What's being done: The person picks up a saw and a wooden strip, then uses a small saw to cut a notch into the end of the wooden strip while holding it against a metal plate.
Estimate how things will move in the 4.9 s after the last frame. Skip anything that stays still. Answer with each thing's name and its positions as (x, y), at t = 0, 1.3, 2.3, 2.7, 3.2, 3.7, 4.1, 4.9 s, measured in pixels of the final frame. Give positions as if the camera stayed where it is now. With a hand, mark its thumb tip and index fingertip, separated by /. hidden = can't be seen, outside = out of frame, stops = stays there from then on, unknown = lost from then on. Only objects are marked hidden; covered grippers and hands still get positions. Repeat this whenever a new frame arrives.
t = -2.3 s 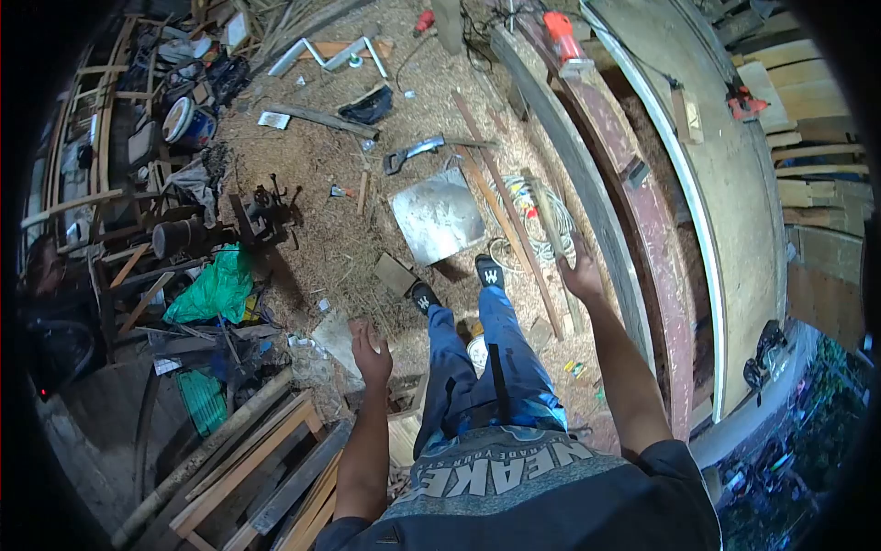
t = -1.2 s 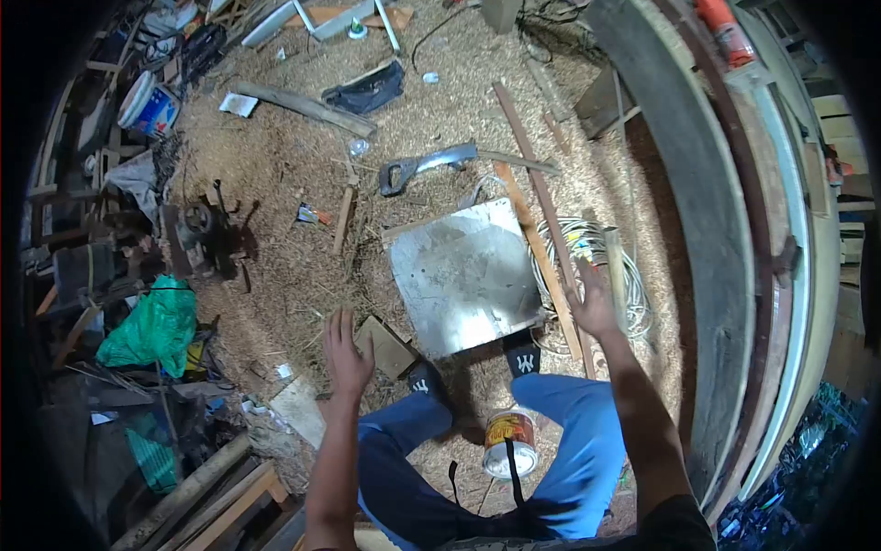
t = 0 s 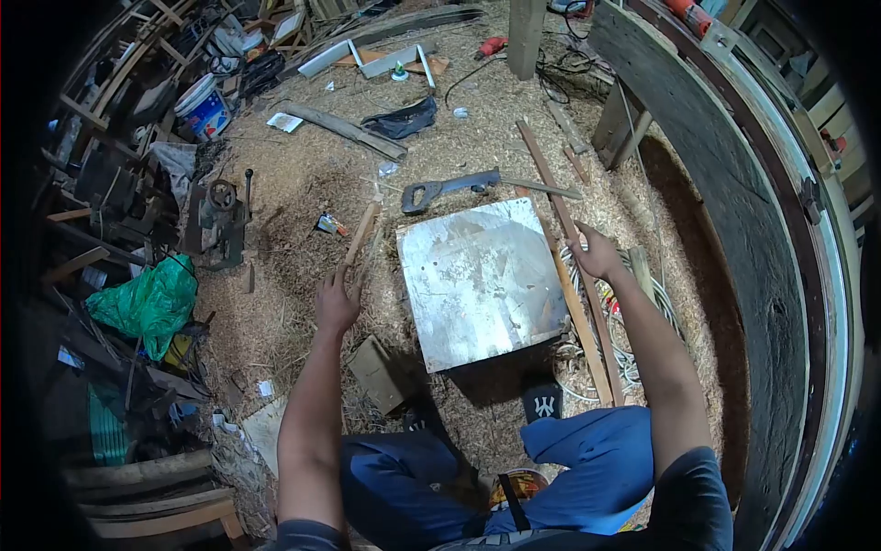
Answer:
hand saw with dark handle: (452, 185) (452, 186) (378, 183) (453, 248) (465, 253) stops
long reddish-brown wooden strip: (580, 253) (580, 253) (580, 253) (580, 253) (580, 253) (591, 294) (593, 283) (587, 253)
left hand: (357, 281)/(343, 261) (416, 210)/(414, 198) (328, 223)/(339, 224) (394, 270)/(393, 265) (425, 286)/(390, 247) (442, 288)/(426, 241) (442, 282)/(429, 236) (443, 280)/(434, 238)
right hand: (570, 239)/(579, 217) (489, 183)/(489, 168) (562, 181)/(559, 180) (567, 242)/(565, 229) (535, 274)/(536, 239) (590, 288)/(600, 273) (595, 293)/(599, 277) (592, 261)/(602, 249)

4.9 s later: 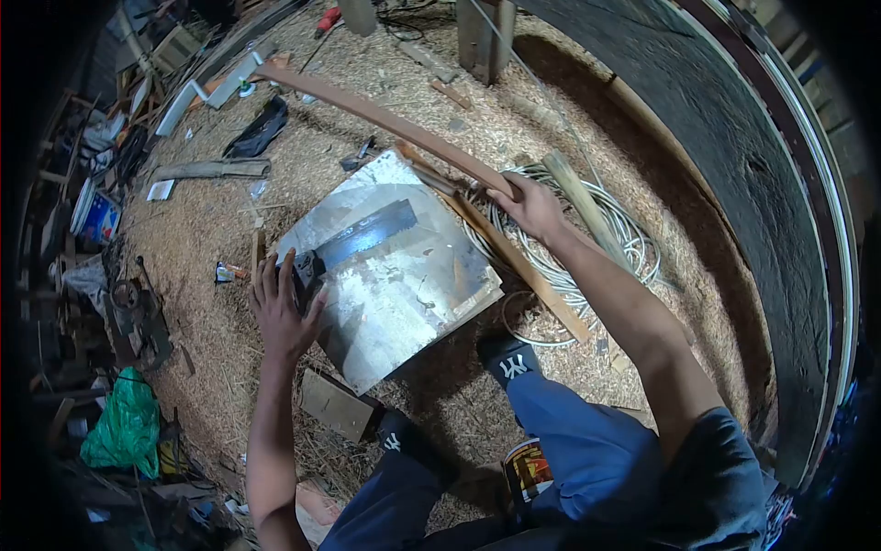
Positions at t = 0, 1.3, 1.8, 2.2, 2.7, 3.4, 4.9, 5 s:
long reddish-brown wooden strip: (496, 183) (420, 183) (403, 139) (405, 96) (430, 87) (372, 127) (299, 222) (306, 240)
left hand: (323, 290)/(290, 248) (228, 312)/(198, 301) (233, 309)/(205, 294) (238, 306)/(211, 289) (239, 306)/(213, 291) (230, 323)/(211, 309) (231, 372)/(245, 394) (233, 381)/(243, 404)
right hand: (494, 189)/(503, 171) (454, 190)/(455, 162) (406, 162)/(414, 154) (362, 115)/(375, 104) (340, 34)/(344, 23) (274, 24)/(289, 17) (308, 121)/(310, 119) (336, 92)/(337, 95)

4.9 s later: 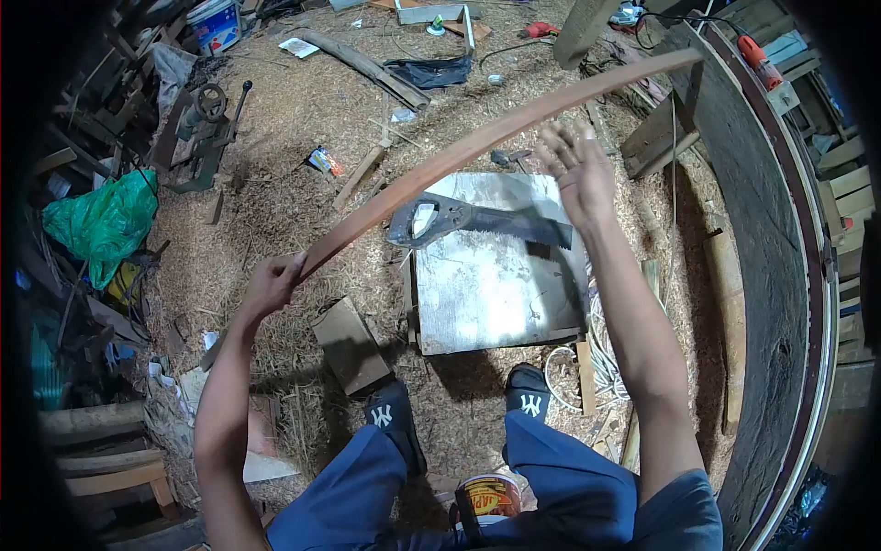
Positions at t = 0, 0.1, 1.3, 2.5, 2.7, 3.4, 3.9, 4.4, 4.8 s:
hand saw with dark handle: (482, 220) (482, 220) (482, 220) (488, 233) (486, 233) (558, 254) (576, 260) (574, 261) (588, 262)
long reddish-brown wooden strip: (434, 171) (426, 189) (441, 251) (439, 244) (433, 245) (418, 224) (406, 236) (421, 227) (417, 227)
left hand: (303, 250)/(295, 281) (291, 260)/(279, 289) (326, 291)/(305, 290) (348, 257)/(324, 278) (344, 258)/(322, 278) (314, 253)/(293, 274) (310, 262)/(289, 280) (309, 264)/(292, 283) (306, 262)/(284, 280)
right hand: (588, 124)/(573, 119) (615, 125)/(596, 119) (620, 200)/(613, 208) (550, 269)/(560, 248) (549, 268)/(558, 252) (628, 279)/(620, 265) (630, 258)/(628, 256) (632, 262)/(632, 255) (549, 280)/(555, 272)

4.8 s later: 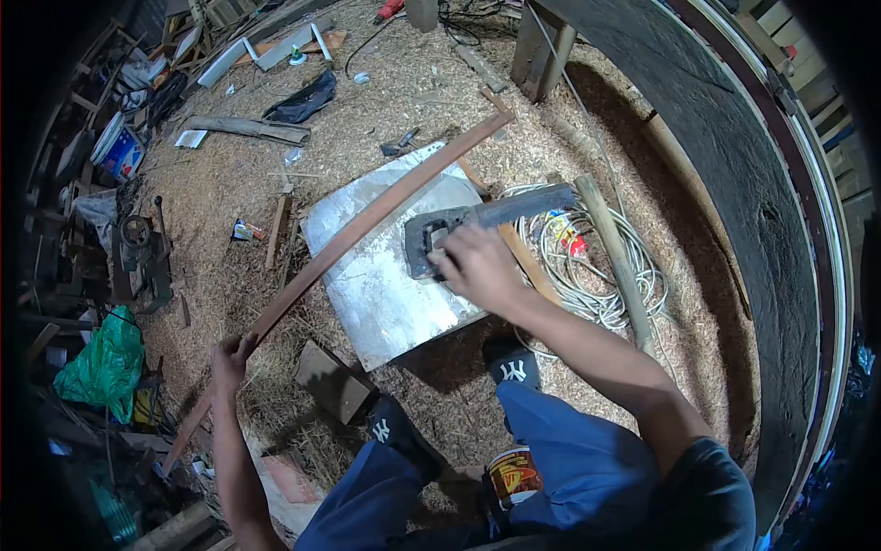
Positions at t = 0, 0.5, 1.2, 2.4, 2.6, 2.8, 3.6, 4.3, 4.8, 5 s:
hand saw with dark handle: (487, 215) (489, 212) (547, 216) (523, 209) (522, 209) (527, 210) (535, 218) (573, 218) (573, 211) (550, 230)
long reddish-brown wooden strip: (328, 256) (328, 259) (335, 300) (365, 290) (364, 291) (362, 293) (376, 281) (388, 276) (384, 279) (381, 279)
left hand: (249, 331)/(241, 352) (253, 336)/(245, 353) (255, 383)/(238, 388) (254, 379)/(227, 381) (252, 376)/(224, 373) (251, 371)/(228, 368) (460, 257)/(457, 232) (469, 250)/(485, 224) (479, 233)/(474, 221) (487, 225)/(482, 214)
right hand: (437, 257)/(444, 246) (415, 276)/(428, 232) (565, 232)/(570, 190) (519, 203)/(519, 184) (515, 209)/(518, 194) (518, 210)/(524, 199) (518, 219)/(529, 208) (577, 224)/(602, 184) (637, 249)/(606, 232) (612, 272)/(588, 251)

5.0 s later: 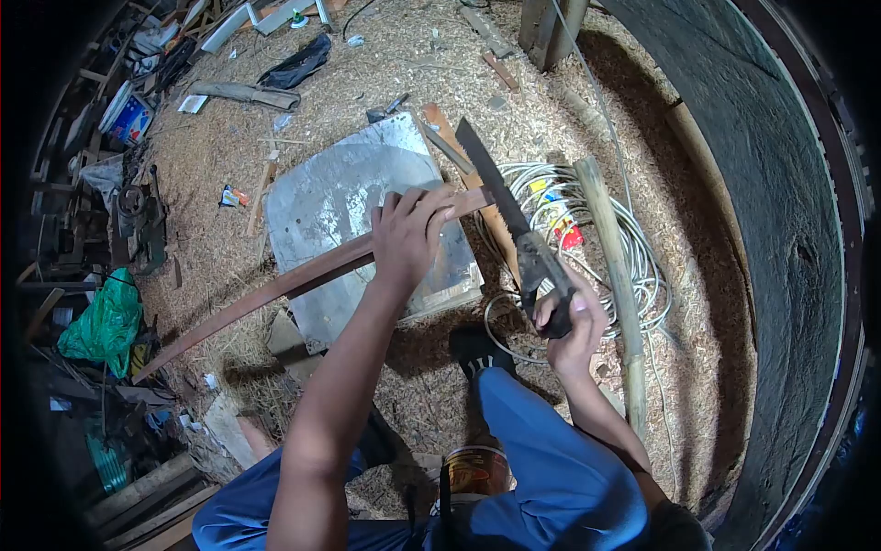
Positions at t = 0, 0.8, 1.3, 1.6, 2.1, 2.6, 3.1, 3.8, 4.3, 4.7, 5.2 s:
hand saw with dark handle: (516, 225) (492, 241) (506, 248) (499, 244) (474, 254) (480, 255) (485, 249) (483, 257) stops
long reddish-brown wooden strip: (317, 267) (329, 263) (329, 262) (331, 261) (319, 269) (312, 272) (302, 283) (305, 288) (311, 277) (317, 269) (309, 270)
left hand: (443, 212)/(439, 199) (460, 213)/(450, 188) (467, 212)/(453, 194) (461, 209)/(460, 186) (439, 228)/(431, 210) (457, 219)/(448, 204) stops
right hand: (582, 291)/(559, 257) (510, 329)/(514, 277) (526, 321)/(528, 273) (529, 321)/(530, 274) (518, 334)/(516, 287) (510, 330)/(510, 287) (518, 322)/(512, 284) (511, 323)/(508, 288) (513, 326)/(510, 287) (507, 326)/(508, 291) (506, 326)/(507, 294)

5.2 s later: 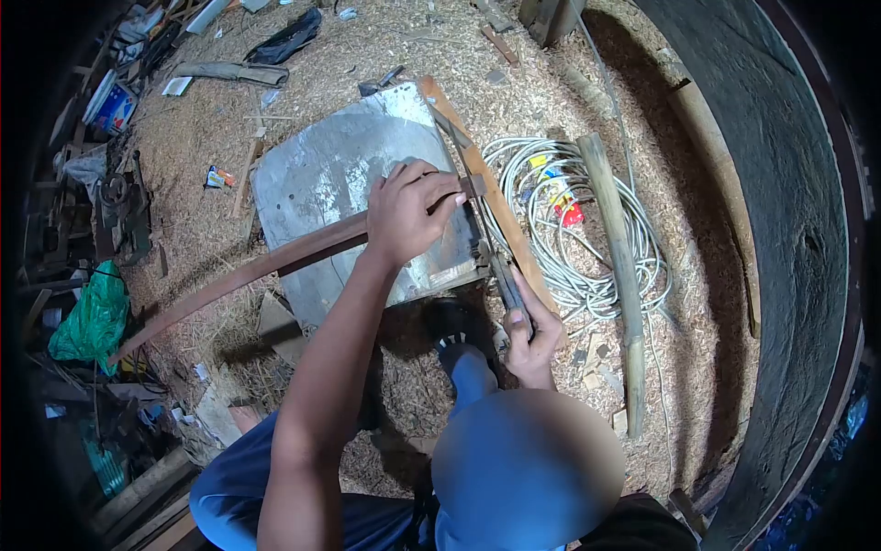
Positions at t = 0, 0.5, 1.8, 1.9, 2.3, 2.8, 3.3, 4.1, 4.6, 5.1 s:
hand saw with dark handle: (486, 237) (490, 236) (489, 240) (491, 247) (493, 251) (489, 237) (497, 261) (500, 270) (497, 261) (499, 252)
right hand: (513, 306)/(513, 272) (516, 308)/(516, 268) (516, 311)/(516, 277) (515, 318)/(516, 282) (518, 320)/(519, 284) (517, 307)/(517, 273) (522, 333)/(523, 299) (523, 348)/(524, 312) (522, 335)/(520, 300) (520, 332)/(525, 294)

